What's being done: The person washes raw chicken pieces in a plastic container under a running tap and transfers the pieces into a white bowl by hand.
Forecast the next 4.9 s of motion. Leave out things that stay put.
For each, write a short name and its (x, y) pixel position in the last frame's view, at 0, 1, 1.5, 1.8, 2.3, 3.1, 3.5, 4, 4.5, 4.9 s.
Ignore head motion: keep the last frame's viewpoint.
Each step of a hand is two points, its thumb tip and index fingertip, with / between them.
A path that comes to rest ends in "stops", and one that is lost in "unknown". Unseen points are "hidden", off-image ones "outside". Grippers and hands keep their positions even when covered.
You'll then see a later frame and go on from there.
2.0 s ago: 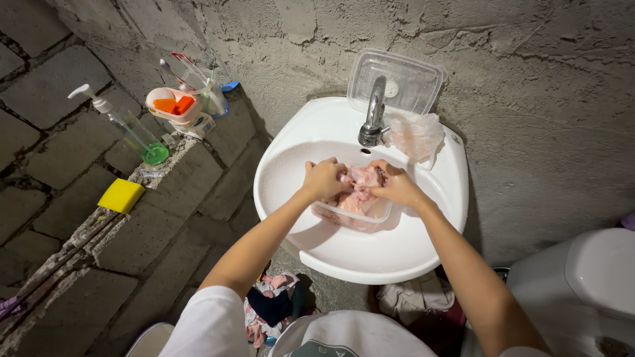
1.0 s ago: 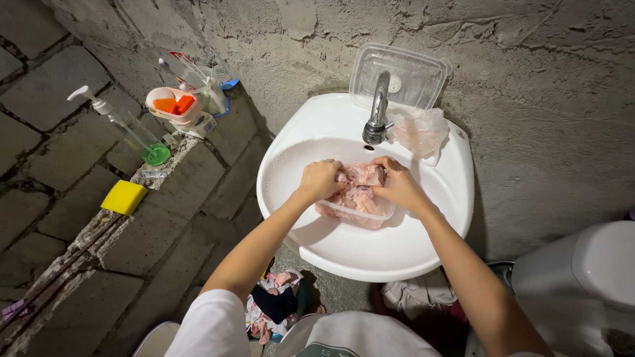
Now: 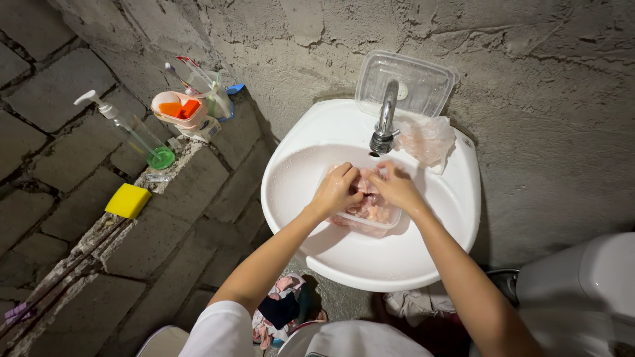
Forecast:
raw chicken pieces: (367, 194) (357, 182) (356, 184) (357, 184) (358, 184) (357, 186) (358, 186) (362, 196) (358, 197) (360, 191)
left hand: (359, 193)/(355, 178) (356, 179)/(346, 163) (353, 183)/(351, 152) (357, 186)/(359, 158) (358, 187)/(361, 163) (358, 185)/(363, 165) (343, 199)/(352, 157) (347, 207)/(360, 175) (346, 193)/(351, 180) (347, 199)/(346, 183)
right hand: (367, 176)/(381, 172) (362, 212)/(371, 202) (355, 187)/(366, 169) (358, 187)/(369, 173) (364, 188)/(371, 176) (365, 190)/(369, 173) (362, 196)/(359, 159) (378, 192)/(381, 170) (363, 201)/(361, 186) (366, 194)/(357, 170)

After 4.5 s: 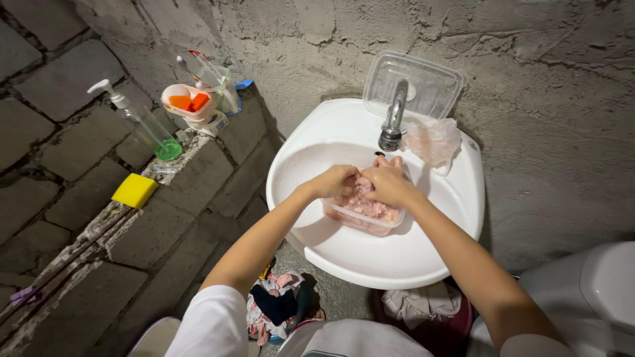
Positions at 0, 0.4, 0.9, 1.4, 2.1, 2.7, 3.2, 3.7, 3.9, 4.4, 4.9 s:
left hand: (352, 191)/(358, 179) (353, 197)/(352, 182) (354, 183)/(355, 168) (356, 181)/(361, 156) (355, 179)/(352, 168) (352, 184)/(352, 173) (362, 195)/(354, 168) (357, 202)/(354, 176) (355, 201)/(350, 174) (364, 203)/(355, 176) (361, 200)/(357, 176)
right hand: (368, 199)/(367, 185) (371, 193)/(363, 169) (372, 179)/(371, 160) (371, 187)/(376, 175) (359, 189)/(357, 165) (360, 193)/(359, 173) (365, 188)/(363, 170) (360, 187)/(360, 173) (353, 186)/(356, 173) (365, 181)/(366, 175) (365, 179)/(363, 177)

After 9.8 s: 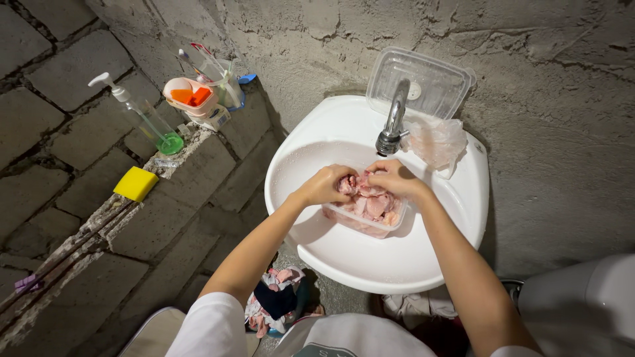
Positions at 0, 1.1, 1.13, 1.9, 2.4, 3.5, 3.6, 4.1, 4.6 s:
raw chicken pieces: (361, 194) (360, 195) (361, 196) (361, 193) (361, 193) (360, 189) (359, 189) (362, 180) (370, 190)
left hand: (348, 201)/(355, 177) (350, 196)/(349, 171) (351, 196)/(350, 173) (355, 194)/(364, 173) (352, 196)/(364, 171) (355, 198)/(358, 167) (363, 194)/(359, 165) (354, 185)/(355, 156) (361, 182)/(372, 162)
right hand: (368, 182)/(366, 178) (366, 191)/(368, 186) (365, 192)/(368, 186) (364, 192)/(371, 168) (367, 192)/(368, 167) (367, 199)/(362, 159) (359, 209)/(351, 157) (361, 184)/(364, 164) (366, 184)/(371, 157)

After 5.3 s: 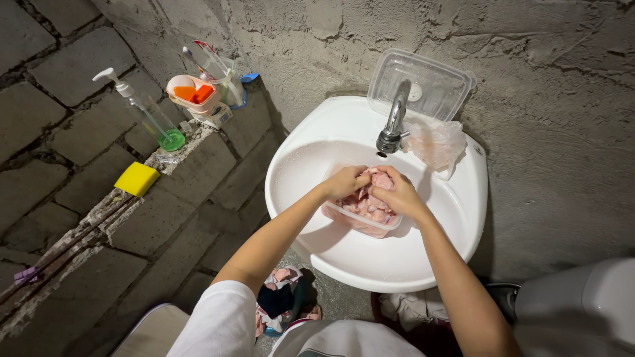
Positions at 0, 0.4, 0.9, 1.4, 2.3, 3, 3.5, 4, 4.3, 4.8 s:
raw chicken pieces: (372, 192) (371, 191) (371, 191) (373, 190) (363, 196) (361, 189) (355, 190) (354, 194) (362, 192) (367, 192)
left hand: (368, 177)/(370, 179) (364, 172)/(365, 181) (353, 173)/(355, 166) (369, 185)/(371, 174) (358, 192)/(353, 173) (351, 195)/(360, 178) (354, 184)/(359, 180) (343, 172)/(355, 171) (347, 163)/(354, 154) (367, 196)/(356, 180)
right hand: (372, 190)/(375, 171) (374, 193)/(375, 166) (377, 187)/(382, 172) (375, 200)/(379, 164) (359, 191)/(360, 181) (359, 209)/(372, 184) (352, 203)/(367, 184) (367, 181)/(373, 184) (371, 178)/(374, 179) (366, 176)/(368, 180)

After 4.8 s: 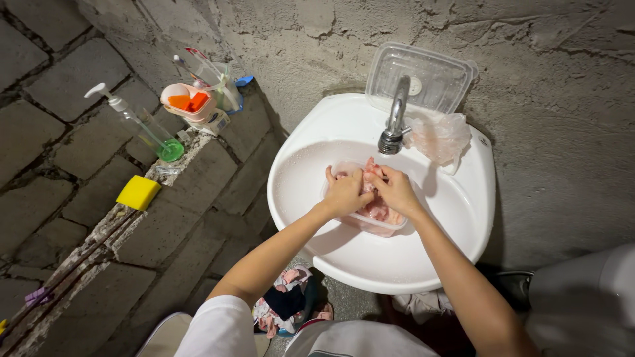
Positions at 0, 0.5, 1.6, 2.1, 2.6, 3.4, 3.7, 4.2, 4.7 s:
raw chicken pieces: (371, 192) (372, 190) (359, 191) (365, 194) (367, 198) (371, 195) (367, 195) (380, 192) (364, 181)
left hand: (371, 196)/(358, 180) (367, 195)/(357, 183) (354, 163)/(352, 171) (354, 171)/(350, 166) (351, 200)/(353, 192) (357, 199)/(365, 172) (365, 213)/(370, 163) (370, 204)/(377, 174) (365, 178)/(355, 164)
right hand: (369, 176)/(371, 180) (370, 173)/(366, 178) (362, 178)/(359, 175) (376, 179)/(374, 169) (381, 215)/(374, 178) (380, 213)/(364, 160) (368, 200)/(358, 141) (381, 162)/(380, 156) (366, 196)/(373, 177)

